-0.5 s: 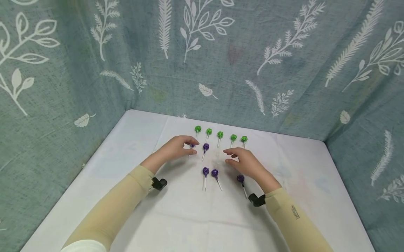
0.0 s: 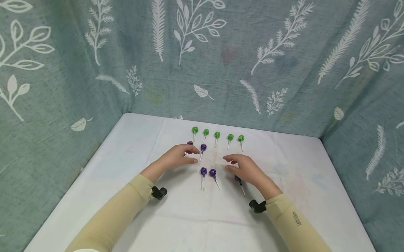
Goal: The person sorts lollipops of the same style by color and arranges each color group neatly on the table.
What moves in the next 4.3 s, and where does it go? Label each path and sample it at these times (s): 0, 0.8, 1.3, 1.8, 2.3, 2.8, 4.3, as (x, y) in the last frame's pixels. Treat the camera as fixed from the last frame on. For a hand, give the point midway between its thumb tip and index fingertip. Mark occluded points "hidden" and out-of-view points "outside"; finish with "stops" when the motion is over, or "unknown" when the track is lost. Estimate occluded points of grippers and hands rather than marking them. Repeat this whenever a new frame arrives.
purple lollipop: (203, 174) (203, 174) (204, 173) (204, 173) (208, 165) (213, 153) (214, 153)
left hand: (191, 157) (197, 166) (198, 170) (198, 171) (201, 162) (207, 150) (208, 150)
right hand: (216, 162) (206, 168) (203, 172) (205, 172) stops

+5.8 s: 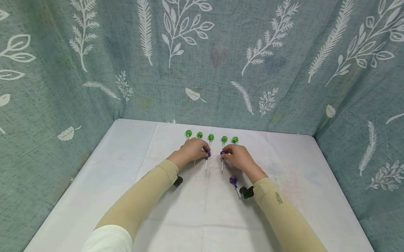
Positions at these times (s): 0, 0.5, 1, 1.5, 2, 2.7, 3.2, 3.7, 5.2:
purple lollipop: (234, 182) (234, 182) (234, 182) (234, 182) (234, 182) (233, 181) (234, 181) (235, 172) (238, 158)

